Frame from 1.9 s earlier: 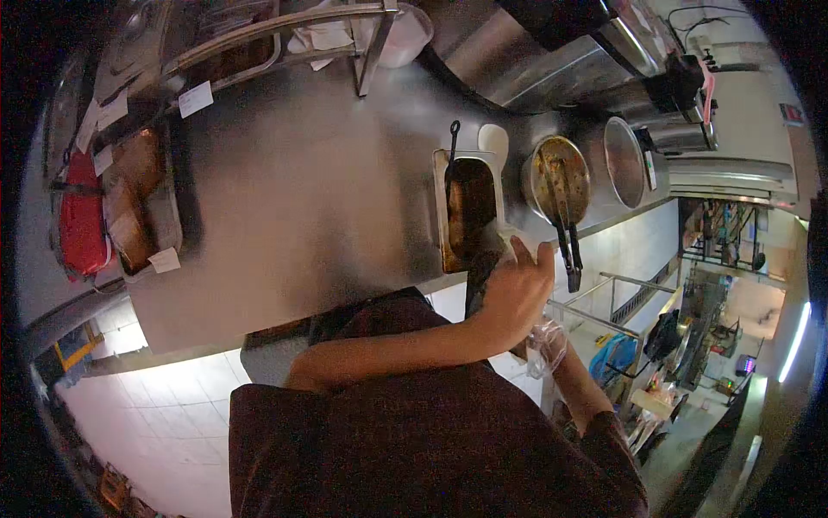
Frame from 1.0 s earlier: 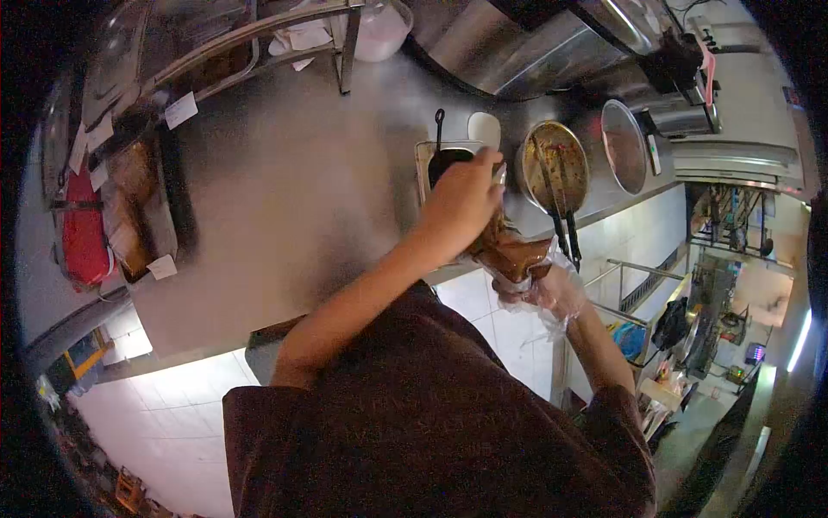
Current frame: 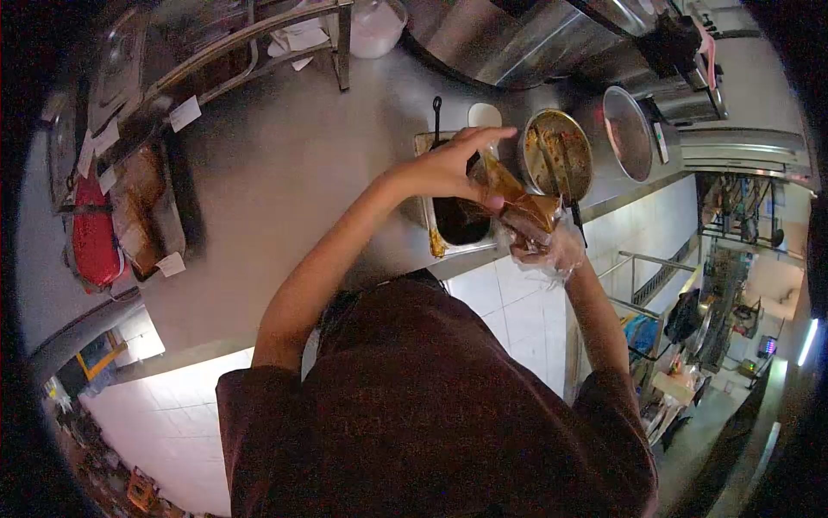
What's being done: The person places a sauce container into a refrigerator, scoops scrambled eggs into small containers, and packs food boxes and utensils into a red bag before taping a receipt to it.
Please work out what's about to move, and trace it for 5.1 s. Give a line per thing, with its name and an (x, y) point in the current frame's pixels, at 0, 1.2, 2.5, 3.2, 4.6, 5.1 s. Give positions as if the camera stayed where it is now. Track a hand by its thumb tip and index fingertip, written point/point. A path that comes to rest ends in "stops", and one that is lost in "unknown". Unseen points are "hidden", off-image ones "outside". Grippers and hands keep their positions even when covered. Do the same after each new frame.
clear plastic sauce bag: (517, 201) (497, 179) (492, 180) (490, 177) (497, 185) (508, 182)
left hand: (496, 208)/(513, 137) (514, 187)/(521, 158) (508, 172)/(507, 146) (484, 183)/(483, 167) (481, 198)/(479, 187) (388, 218)/(405, 223)
right hand: (532, 202)/(504, 211) (515, 197)/(521, 186) (499, 176)/(505, 155) (487, 167)/(497, 158) (514, 154)/(518, 155) (525, 147)/(541, 152)

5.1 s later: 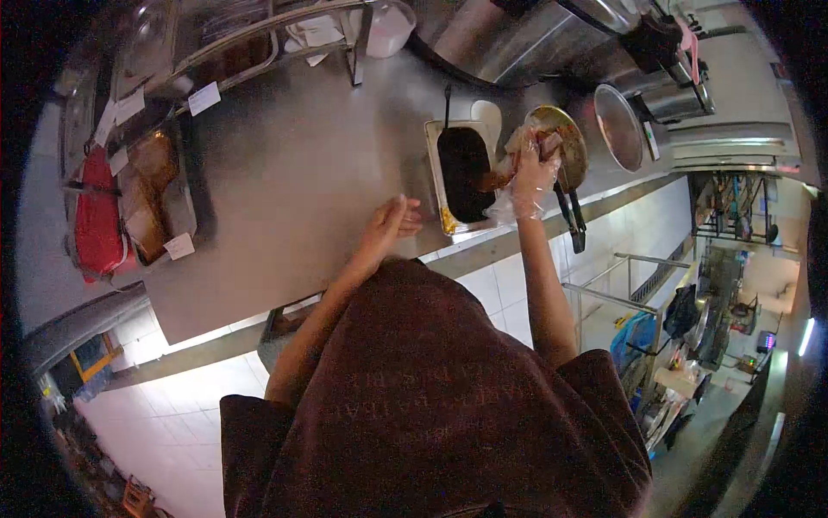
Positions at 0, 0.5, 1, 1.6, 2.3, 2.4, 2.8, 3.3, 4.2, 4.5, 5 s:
clear plastic sauce bag: (512, 163) (499, 162) (496, 169) (463, 163) (492, 172) (481, 177) (469, 167) (459, 165) (472, 139) (455, 140) (466, 136)
left hand: (402, 198)/(416, 205) (429, 174)/(435, 182) (399, 159)/(396, 164) (486, 135)/(483, 121) (522, 151)/(511, 141) (523, 154)/(512, 144) (476, 166)/(474, 126) (453, 174)/(453, 150) (456, 148)/(455, 141) (445, 142)/(443, 135) (420, 157)/(413, 141)
right hand: (527, 129)/(540, 137) (502, 131)/(518, 129) (512, 132)/(525, 120) (487, 135)/(480, 123) (499, 170)/(517, 132) (490, 171)/(506, 137) (490, 144)/(499, 131) (473, 128)/(479, 113) (452, 158)/(478, 135) (443, 161)/(456, 140) (456, 147)/(476, 138)

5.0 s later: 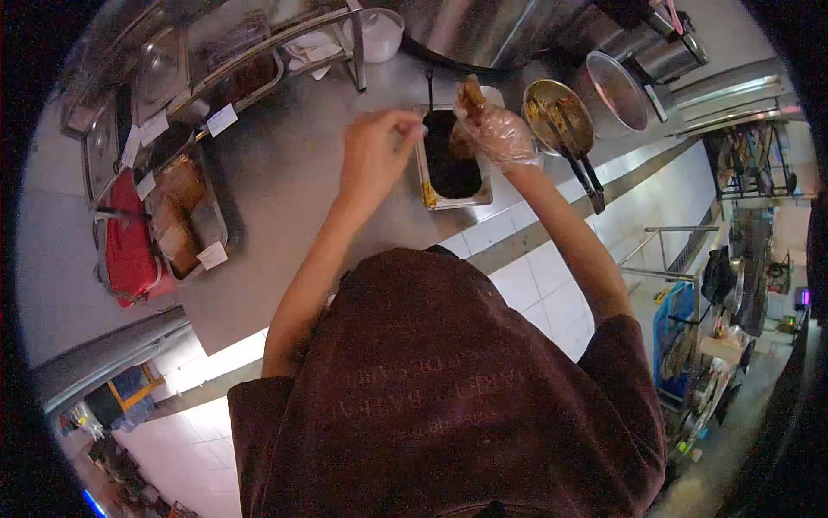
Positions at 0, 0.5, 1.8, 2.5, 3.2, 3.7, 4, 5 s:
clear plastic sauce bag: (468, 114) (469, 106) (449, 133) (436, 118) (523, 287) (527, 508) outside (564, 517)
left hand: (425, 133)/(417, 120) (448, 144)/(446, 138) (437, 136)/(424, 137) (434, 141)/(418, 119) (555, 441)/(550, 445) (608, 454)/(607, 457) (624, 397)/(623, 392) (610, 466)/(610, 465)
right hand: (460, 125)/(478, 115) (462, 110)/(465, 102) (410, 109)/(410, 103) (404, 96)/(400, 96) (497, 241)/(482, 252) (540, 511)/(547, 509) outside outside

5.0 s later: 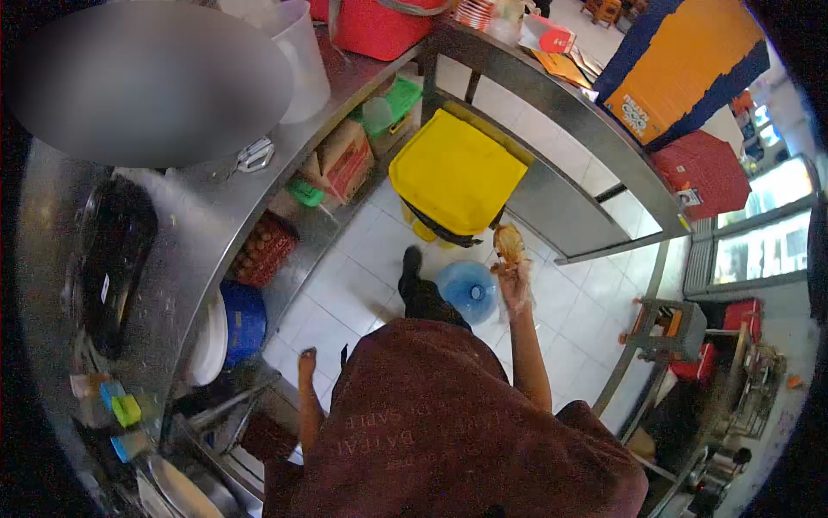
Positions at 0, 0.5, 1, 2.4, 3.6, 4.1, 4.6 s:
clear plastic sauce bag: (508, 246) (488, 247) (445, 180) hidden hidden hidden hidden
rectangular metal sauce container: (723, 425) (723, 425) (723, 425) (723, 425) (722, 405) (757, 319) (749, 205)
small black ladle: hidden hidden hidden (729, 422) (729, 422) (766, 318) (755, 214)
left hand: (317, 343)/(318, 344) (322, 295)/(321, 298) (342, 260)/(341, 259) (693, 406)/(701, 397) (725, 406)/(726, 399) (750, 320)/(748, 313) (742, 205)/(738, 200)
right hand: (521, 261)/(511, 247) (498, 262)/(489, 255) (503, 290)/(486, 294) (659, 460)/(659, 454) (700, 414)/(698, 415) (771, 330)/(774, 324) (768, 219)/(768, 213)

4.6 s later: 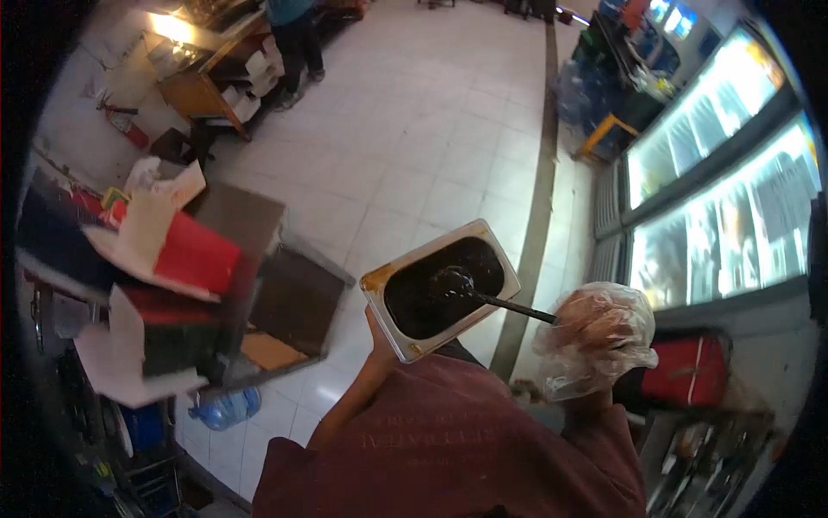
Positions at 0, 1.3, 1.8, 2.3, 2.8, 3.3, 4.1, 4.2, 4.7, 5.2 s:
rectangular metal sauce container: (440, 289) outside outside outside outside hidden hidden hidden hidden outside
small black ladle: (502, 303) outside outside outside outside outside outside outside outside outside
left hand: (417, 296)/(407, 278) outside outside outside outside unknown
right hand: (573, 314)/(575, 286) outside outside outside outside outside outside outside outside outside

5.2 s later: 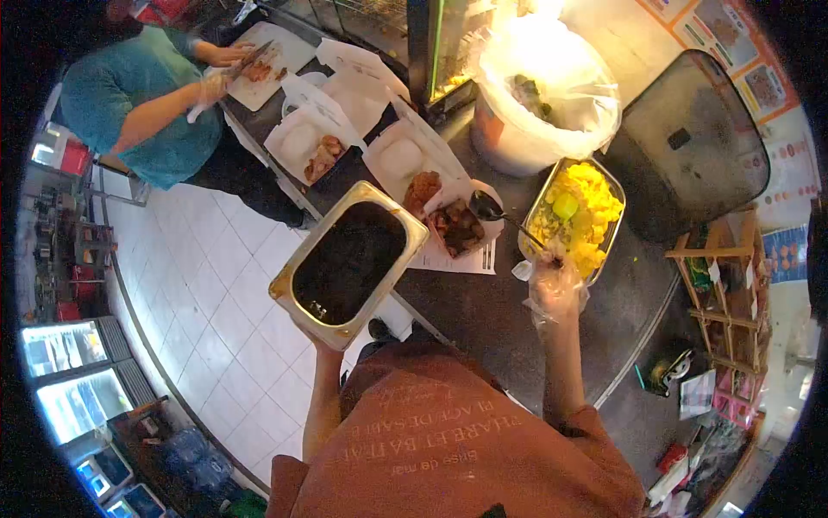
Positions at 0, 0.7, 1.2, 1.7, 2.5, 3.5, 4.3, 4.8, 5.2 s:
rectangular metal sauce container: (349, 264) (202, 336) (123, 389) (106, 417) (84, 399) (63, 392) hidden hidden hidden
glass refrigerator door: (62, 348) (62, 348) (62, 348) (62, 348) (62, 348) hidden (36, 298) (36, 294) (42, 294)
left hand: (288, 309)/(301, 277) (209, 370)/(207, 347) (140, 404)/(142, 404) (112, 419)/(122, 437) (88, 401)/(94, 415) (67, 392)/(70, 401) unknown
right hand: (546, 251)/(547, 251) (210, 259)/(209, 260) (191, 257)/(199, 268) (94, 328)/(99, 330) (56, 344)/(57, 344) (52, 362)/(52, 361) (42, 287)/(43, 288) (44, 289)/(45, 284) (54, 295)/(55, 287)

